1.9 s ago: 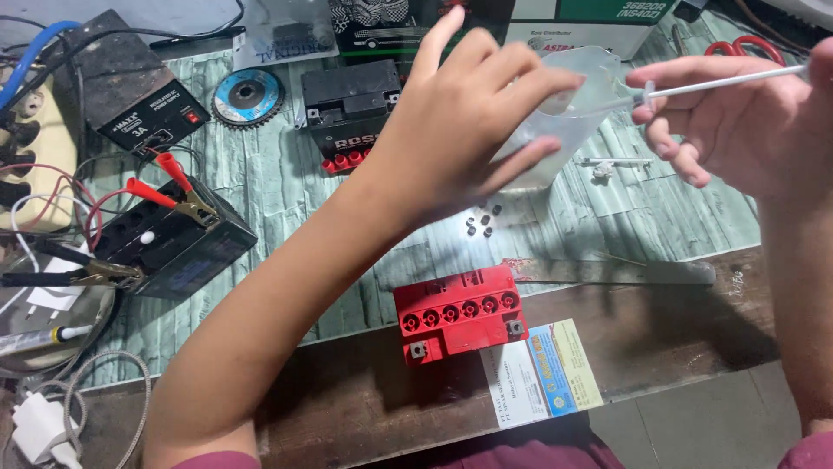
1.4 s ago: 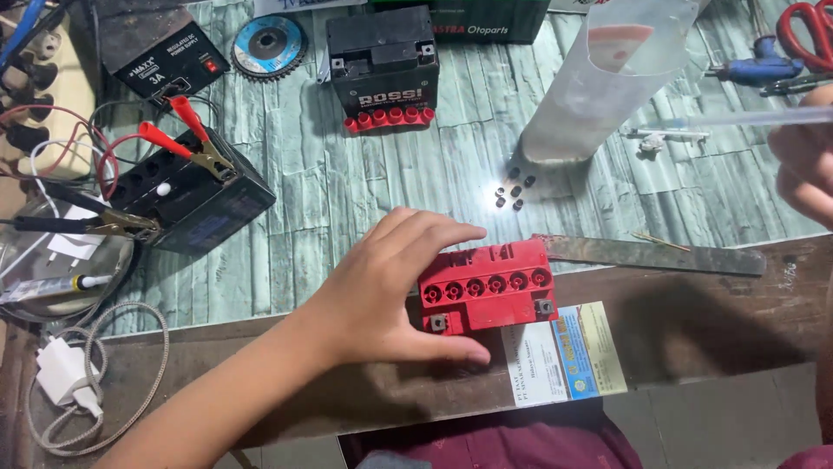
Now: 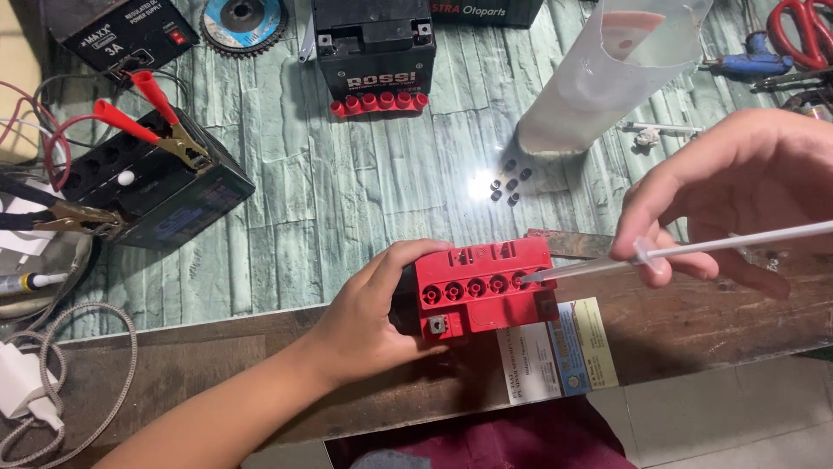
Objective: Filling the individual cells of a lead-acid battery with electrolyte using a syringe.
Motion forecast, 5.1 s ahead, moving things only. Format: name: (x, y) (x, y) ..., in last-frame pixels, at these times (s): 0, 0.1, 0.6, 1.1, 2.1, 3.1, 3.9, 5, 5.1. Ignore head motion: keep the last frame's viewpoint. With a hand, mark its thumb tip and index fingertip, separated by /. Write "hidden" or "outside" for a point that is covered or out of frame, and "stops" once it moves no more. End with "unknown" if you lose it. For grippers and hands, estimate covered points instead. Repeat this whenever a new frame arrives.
clear plastic syringe with white plunger: (631, 261) (620, 264) (550, 279) (548, 280) (545, 281) (552, 278) stops
right hand: (811, 166)/(623, 259) (787, 160)/(611, 262) (749, 242)/(560, 290) (714, 240)/(554, 296) (696, 245)/(563, 299) (706, 264)/(563, 301) (656, 247)/(559, 287) (646, 243)/(557, 283) (648, 246)/(558, 281)

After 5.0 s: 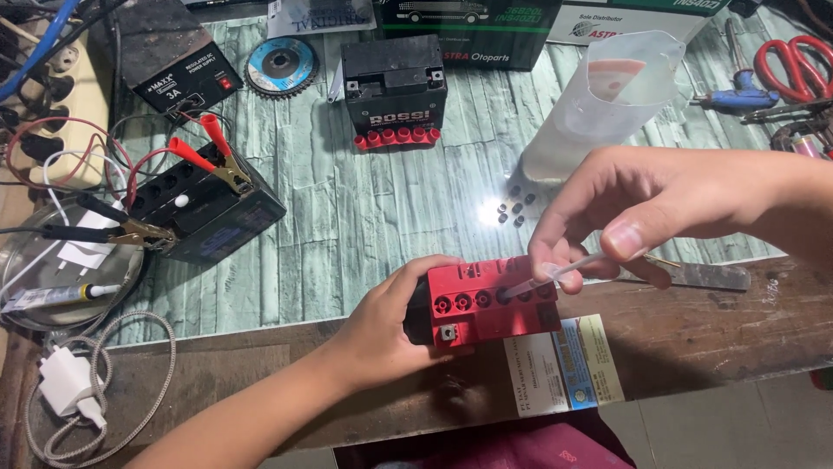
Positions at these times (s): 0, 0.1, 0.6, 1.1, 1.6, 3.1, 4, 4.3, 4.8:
right hand: (611, 246)/(551, 290) (614, 248)/(552, 288) (616, 260)/(558, 303) (608, 260)/(563, 305) (600, 264)/(562, 301) (583, 269)/(560, 301) (577, 264)/(554, 294) (575, 270)/(558, 298) (572, 272)/(557, 296)

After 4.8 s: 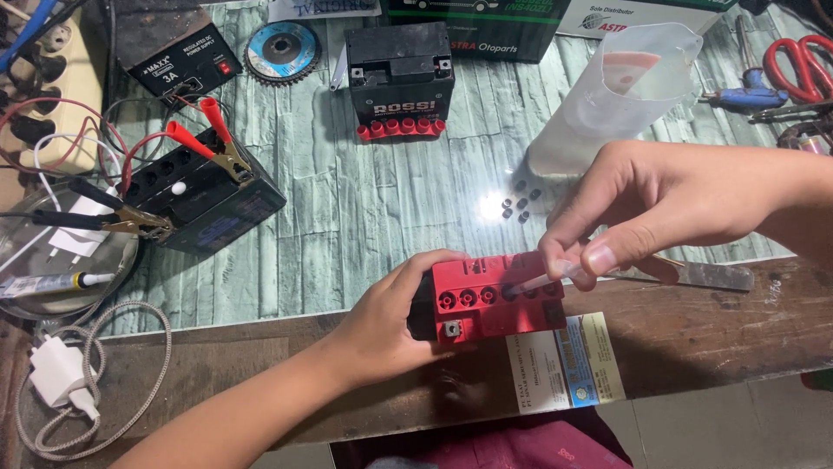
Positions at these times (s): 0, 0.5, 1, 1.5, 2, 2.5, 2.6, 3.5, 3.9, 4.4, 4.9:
clear plastic syringe with white plunger: (552, 274) (553, 274) (551, 274) (554, 274) (552, 275) (552, 271) (553, 271) (554, 273) (554, 272) (538, 278) (532, 288)
right hand: (585, 268)/(566, 292) (583, 271)/(560, 291) (582, 272)/(557, 290) (582, 278)/(562, 295) (580, 276)/(560, 290) (582, 267)/(557, 278) (585, 266)/(557, 278) (586, 270)/(562, 281) (586, 268)/(561, 278) (571, 270)/(554, 288) (572, 263)/(517, 267)

